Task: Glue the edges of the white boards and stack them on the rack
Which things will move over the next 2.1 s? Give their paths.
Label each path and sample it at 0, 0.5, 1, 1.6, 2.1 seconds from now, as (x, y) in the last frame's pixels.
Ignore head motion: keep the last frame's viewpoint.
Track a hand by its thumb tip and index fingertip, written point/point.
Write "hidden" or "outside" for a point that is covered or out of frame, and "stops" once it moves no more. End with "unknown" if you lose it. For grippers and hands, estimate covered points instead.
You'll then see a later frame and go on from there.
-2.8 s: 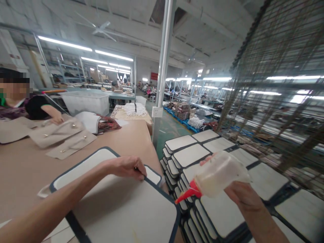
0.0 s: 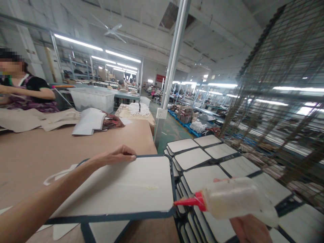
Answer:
white board with dark edging: (119, 189) (121, 192) (128, 194) (129, 194) (126, 199)
glue bottle with red nozzle: hidden (230, 197) (225, 193) (212, 188) (205, 188)
left hand: (137, 158)/(129, 165) (137, 159)/(130, 165) (138, 165)/(134, 172) (138, 166)/(134, 173) (135, 165)/(133, 171)

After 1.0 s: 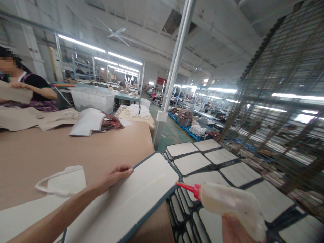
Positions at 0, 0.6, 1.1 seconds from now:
glue bottle with red nozzle: (228, 204) (213, 198) (206, 197)
right hand: (221, 206)/(231, 198) (209, 205)/(218, 203) (203, 202)/(209, 198)

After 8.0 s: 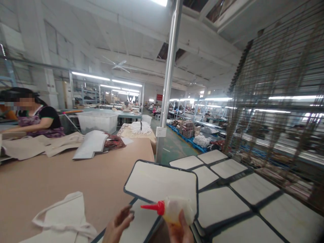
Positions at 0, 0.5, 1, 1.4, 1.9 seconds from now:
white board with dark edging: (162, 187) (157, 203) (131, 207) (122, 212) (120, 208)
glue bottle with red nozzle: (176, 210) (204, 212) (242, 216) (235, 213) (244, 228)
left hand: (136, 209)/(134, 202) (152, 183)/(155, 177) (136, 188)/(142, 186) (131, 188)/(139, 189) (129, 187)/(135, 184)

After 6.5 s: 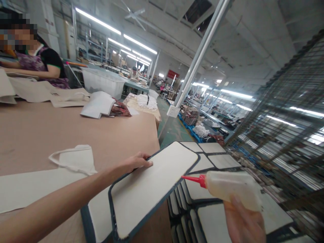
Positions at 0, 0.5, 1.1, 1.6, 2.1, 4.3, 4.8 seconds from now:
white board with dark edging: (151, 185) (154, 187) (154, 186) (152, 185) (151, 185) (154, 177) (153, 179)
glue bottle with red nozzle: (230, 187) (229, 180) (227, 183) (222, 188) (217, 196) (218, 189) (221, 193)
left hand: (155, 166)/(155, 167) (157, 166)/(158, 166) (155, 165)/(156, 164) (155, 165)/(156, 164) (154, 164)/(154, 161) (155, 158)/(154, 157) (156, 159)/(155, 156)
right hand: (228, 192)/(233, 180) (228, 183)/(237, 174) (225, 185)/(232, 180) (219, 190)/(229, 187) (213, 199)/(222, 191) (218, 188)/(231, 185) (217, 195)/(231, 194)

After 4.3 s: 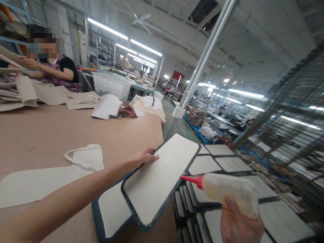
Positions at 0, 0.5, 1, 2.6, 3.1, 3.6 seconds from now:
glue bottle with red nozzle: (227, 191) (230, 196) (235, 200) (214, 185) (220, 182) (226, 179)
left hand: (162, 158)/(160, 157) (163, 159)/(161, 156) (161, 160)/(160, 157) (162, 167)/(161, 163) (159, 167)/(161, 164) unknown
right hand: (227, 190)/(241, 188) (225, 198)/(241, 197) (226, 202)/(231, 196) (210, 191)/(222, 188) unknown

